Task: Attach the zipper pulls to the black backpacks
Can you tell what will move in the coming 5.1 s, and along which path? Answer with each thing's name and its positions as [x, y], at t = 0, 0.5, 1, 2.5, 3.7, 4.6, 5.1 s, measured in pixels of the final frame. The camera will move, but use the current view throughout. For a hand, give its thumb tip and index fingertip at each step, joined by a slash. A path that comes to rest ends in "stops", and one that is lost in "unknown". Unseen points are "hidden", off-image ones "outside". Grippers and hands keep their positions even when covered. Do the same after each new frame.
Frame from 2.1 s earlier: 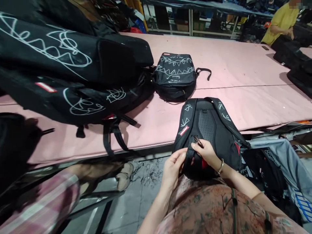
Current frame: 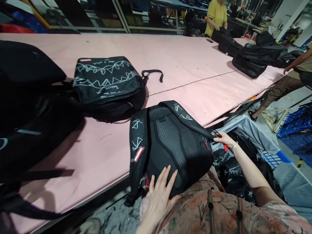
black backpack with white doodles: [171, 146] [161, 146] [157, 148] [158, 148] [157, 149] [156, 148] [153, 154]
thread snips with red tassel: [217, 135] [190, 154] [181, 165] [193, 164] [181, 155] [191, 150] [197, 150]
left hand: [175, 192]/[178, 173] [151, 187]/[152, 171] [168, 165]/[167, 164] [160, 158]/[165, 162] [169, 154]/[166, 157] [167, 153]/[163, 157] [179, 173]/[186, 163]
right hand: [214, 140]/[212, 138] [180, 168]/[181, 157] [170, 179]/[173, 171] [185, 174]/[184, 162] [185, 154]/[184, 153] [190, 157]/[188, 151] [187, 160]/[191, 163]

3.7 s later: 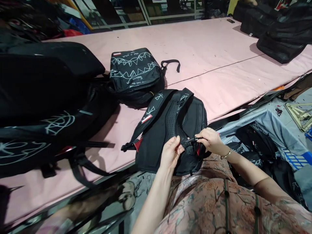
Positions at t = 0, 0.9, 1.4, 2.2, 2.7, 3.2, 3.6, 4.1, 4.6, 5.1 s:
black backpack with white doodles: [172, 132] [172, 131] [169, 136] [163, 138] [162, 136] [152, 148] [154, 151] [158, 141] [159, 138] [161, 137]
thread snips with red tassel: [193, 140] [203, 138] [209, 138] [196, 142] [176, 149] [183, 146] [186, 151] [176, 145] [174, 148] [177, 145]
left hand: [182, 138]/[180, 141] [181, 137]/[178, 140] [191, 157]/[197, 148] [160, 154]/[165, 151] [167, 155]/[171, 158] [157, 163]/[167, 160] [170, 170]/[176, 160] [160, 159]/[164, 153] [164, 160]/[166, 153] [164, 158]/[166, 152]
right hand: [198, 140]/[196, 139] [201, 144]/[201, 138] [198, 146]/[203, 149] [193, 146]/[193, 144] [174, 151]/[176, 150] [181, 151]/[181, 144] [174, 150]/[185, 147] [179, 146]/[177, 145] [179, 148]/[178, 146] [181, 146]/[180, 144]

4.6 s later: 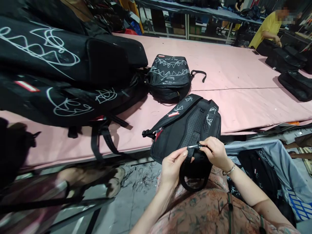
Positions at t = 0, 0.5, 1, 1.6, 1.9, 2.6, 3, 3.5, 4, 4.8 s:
black backpack with white doodles: [188, 133] [188, 133] [189, 132] [187, 134] [189, 141] [189, 143] [191, 141] [192, 141] [192, 142] [193, 143]
thread snips with red tassel: [196, 146] [199, 144] [199, 146] [219, 138] [216, 139] [210, 142] [211, 146] [211, 144] [211, 145] [212, 141]
left hand: [189, 153]/[188, 149] [188, 152]/[187, 148] [190, 152]/[189, 149] [188, 157]/[185, 165] [166, 122]/[162, 115] [194, 150]/[193, 145] [195, 153]/[193, 148] [196, 154]/[195, 149] [196, 157]/[195, 149] [195, 161]/[195, 152]
right hand: [201, 148]/[200, 146] [203, 146]/[203, 145] [202, 148]/[201, 146] [219, 140]/[217, 138] unknown

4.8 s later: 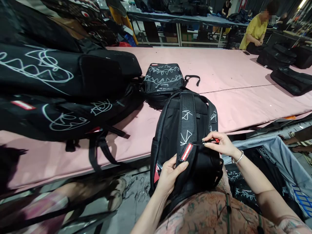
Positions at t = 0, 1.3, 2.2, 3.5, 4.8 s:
thread snips with red tassel: [205, 142] [201, 135] [191, 151] [192, 144] [201, 149]
left hand: [188, 164]/[189, 155] [189, 167]/[191, 160] [191, 165]/[192, 158] [185, 163]/[188, 155] [198, 154]/[196, 148]
right hand: [204, 145]/[203, 142] [203, 139]/[201, 135] [193, 155]/[192, 151] [194, 146]/[190, 143] [207, 153]/[205, 146]

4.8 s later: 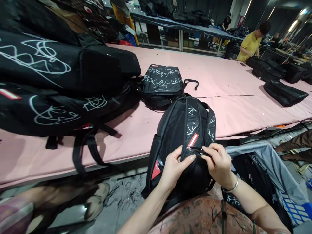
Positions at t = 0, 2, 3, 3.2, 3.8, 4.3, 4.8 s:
black backpack with white doodles: [181, 144] [174, 105] [170, 102] [171, 101] [153, 102] [151, 106] [152, 107]
thread snips with red tassel: [199, 151] [215, 123] [192, 138] [197, 133] [172, 121] [185, 124] [176, 130]
right hand: [205, 155]/[203, 149] [211, 127]/[212, 119] [195, 144]/[192, 130] [197, 137]/[194, 129] [179, 128]/[179, 120] [186, 128]/[186, 122] [182, 137]/[180, 128]

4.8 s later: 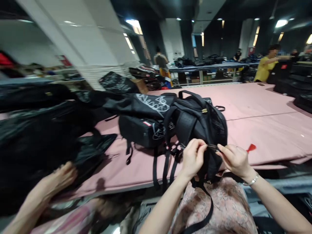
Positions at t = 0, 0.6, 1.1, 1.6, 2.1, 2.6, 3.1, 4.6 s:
black backpack with white doodles: [199, 131] [192, 140] [198, 145] [201, 144] [192, 133] [198, 129] [195, 126] [188, 132]
thread snips with red tassel: [214, 148] [220, 149] [220, 114] [218, 111] [227, 119] hidden hidden [194, 128]
left hand: [204, 145]/[205, 149] [188, 146]/[192, 149] [185, 120]/[185, 123] [187, 139]/[187, 138] [176, 148]/[182, 141] [171, 131]/[168, 122] [189, 135]/[182, 122] [181, 122]/[181, 126]
right hand: [219, 154]/[218, 146] [219, 155]/[221, 146] [211, 117]/[210, 116] [212, 111]/[214, 119] [221, 115]/[218, 117] [211, 118]/[211, 113] [208, 122]/[207, 113] [196, 133]/[196, 131]

